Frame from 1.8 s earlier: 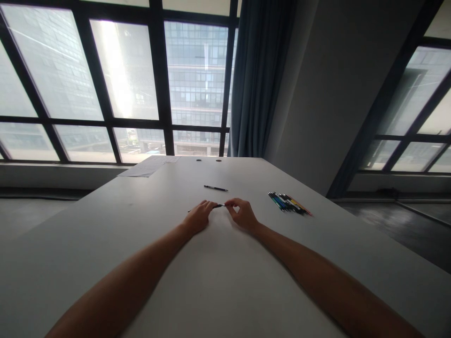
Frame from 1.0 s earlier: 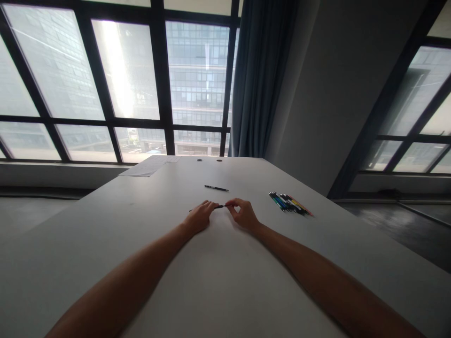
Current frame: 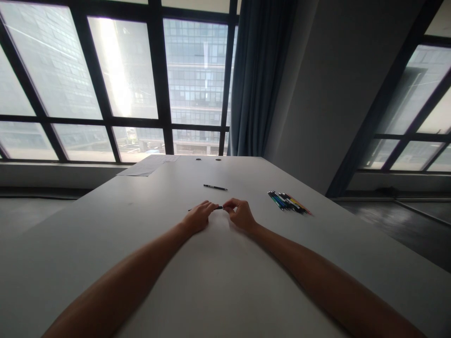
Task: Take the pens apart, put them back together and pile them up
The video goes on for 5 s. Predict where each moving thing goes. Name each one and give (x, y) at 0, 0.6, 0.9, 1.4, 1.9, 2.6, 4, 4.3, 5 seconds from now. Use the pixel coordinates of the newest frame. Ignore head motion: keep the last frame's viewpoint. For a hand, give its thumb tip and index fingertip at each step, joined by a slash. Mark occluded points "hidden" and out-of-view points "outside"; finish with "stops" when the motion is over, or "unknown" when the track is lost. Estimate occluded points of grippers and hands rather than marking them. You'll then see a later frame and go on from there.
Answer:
right hand: (225, 208)/(223, 207) (223, 204)/(226, 215) (223, 203)/(225, 212) (223, 208)/(221, 206) (223, 208)/(221, 207) (222, 205)/(225, 217) (222, 207)/(223, 211) stops

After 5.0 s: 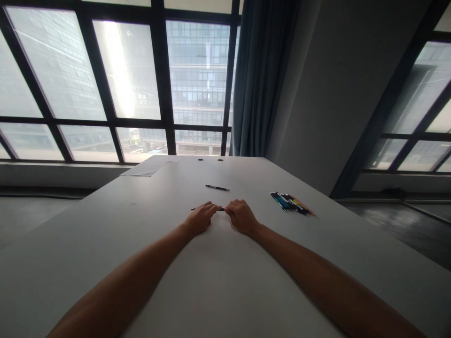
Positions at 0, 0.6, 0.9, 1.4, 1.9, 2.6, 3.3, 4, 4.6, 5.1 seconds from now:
black click pen: (210, 209) (210, 209) (219, 206) (222, 206) (225, 205) (236, 208) (235, 208) (237, 209) (240, 207) (243, 205)
left hand: (208, 215)/(223, 209) (209, 214)/(222, 209) (213, 209)/(218, 204) (212, 208)/(214, 207) (219, 210)/(220, 208) (215, 208)/(217, 210) (212, 210)/(214, 210) (212, 211)/(214, 213) stops
right hand: (225, 208)/(227, 214) (224, 209)/(226, 214) (229, 205)/(230, 209) (233, 205)/(233, 211) (227, 212)/(215, 204) (221, 220)/(232, 214) (220, 222)/(229, 214) (222, 220)/(233, 218) unknown

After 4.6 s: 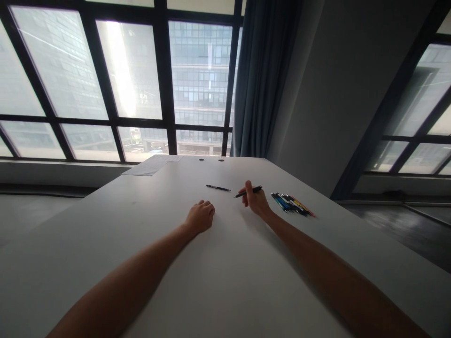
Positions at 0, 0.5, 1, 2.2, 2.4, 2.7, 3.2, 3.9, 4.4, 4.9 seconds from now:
black click pen: (241, 207) (243, 206) (230, 210) (229, 205) (233, 198) (236, 197) (304, 188) (306, 198) (307, 208) (307, 208)
dark blue pen: (218, 188) (218, 188) (218, 188) (218, 188) (218, 188) (218, 188) (218, 188) (218, 188) (218, 188) (218, 197)
left hand: (213, 211)/(214, 213) (213, 211)/(214, 214) (227, 224)/(232, 212) (228, 226)/(232, 218) (222, 219)/(233, 213) (218, 218)/(234, 210) (219, 214)/(220, 216) (217, 214)/(218, 216) (206, 206)/(205, 209) (210, 207)/(212, 200)

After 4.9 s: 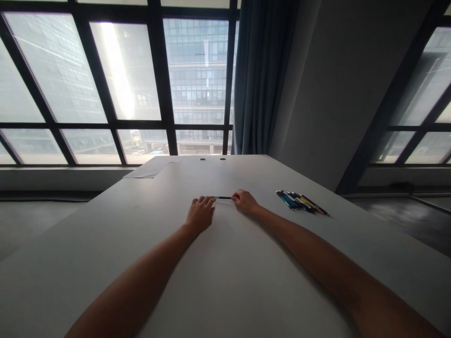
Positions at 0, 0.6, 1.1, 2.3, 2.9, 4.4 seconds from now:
dark blue pen: (222, 198) (223, 208) (223, 209) (221, 209) (222, 208) (218, 206)
left hand: (214, 208)/(216, 201) (219, 211)/(221, 207) (217, 211)/(219, 210) stops
right hand: (233, 198)/(232, 200) (233, 203)/(232, 214) (231, 205)/(231, 214) (232, 206)/(231, 204) (232, 205)/(231, 209) (235, 205)/(234, 204)

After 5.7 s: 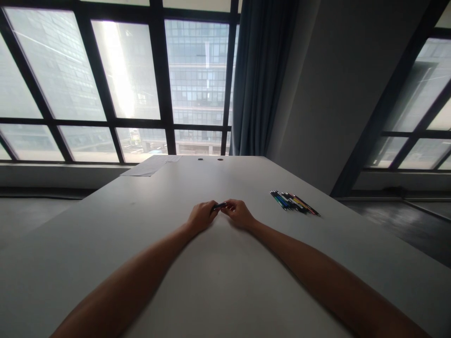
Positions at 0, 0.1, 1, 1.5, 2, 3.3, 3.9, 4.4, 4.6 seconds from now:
left hand: (218, 209)/(218, 208) (218, 210)/(218, 208) (214, 207)/(215, 206) (213, 207)/(213, 205) (213, 207)/(213, 206) (213, 208)/(213, 206) (216, 210)/(218, 208) (212, 206)/(211, 200) (212, 206)/(211, 201)
right hand: (222, 208)/(220, 207) (222, 208)/(221, 207) (231, 202)/(229, 201) (231, 198)/(232, 198) (235, 197)/(234, 196) (244, 198)/(242, 195) (224, 208)/(223, 208) (237, 195)/(237, 196) (245, 192)/(244, 193)

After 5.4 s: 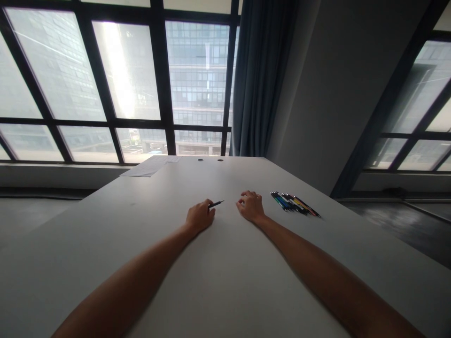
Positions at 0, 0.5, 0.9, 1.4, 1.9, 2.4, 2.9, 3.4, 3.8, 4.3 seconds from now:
dark blue pen: (210, 206) (210, 206) (210, 209) (205, 206) (201, 203) (200, 202) (202, 203) (201, 203) stops
left hand: (213, 209)/(213, 204) (218, 210)/(213, 207) (219, 209)/(215, 211) (211, 208)/(214, 205) (212, 205)/(210, 200) (208, 200)/(206, 201) (211, 200)/(209, 200) (208, 202)/(209, 202) (209, 203)/(209, 200) (211, 208)/(209, 202)
right hand: (238, 202)/(239, 205) (241, 202)/(236, 198) (225, 208)/(223, 207) (236, 202)/(234, 203) (237, 200)/(236, 201) (232, 205)/(230, 207) (232, 205)/(231, 206) (230, 208)/(230, 208) (233, 208)/(234, 208) (238, 209)/(238, 210)

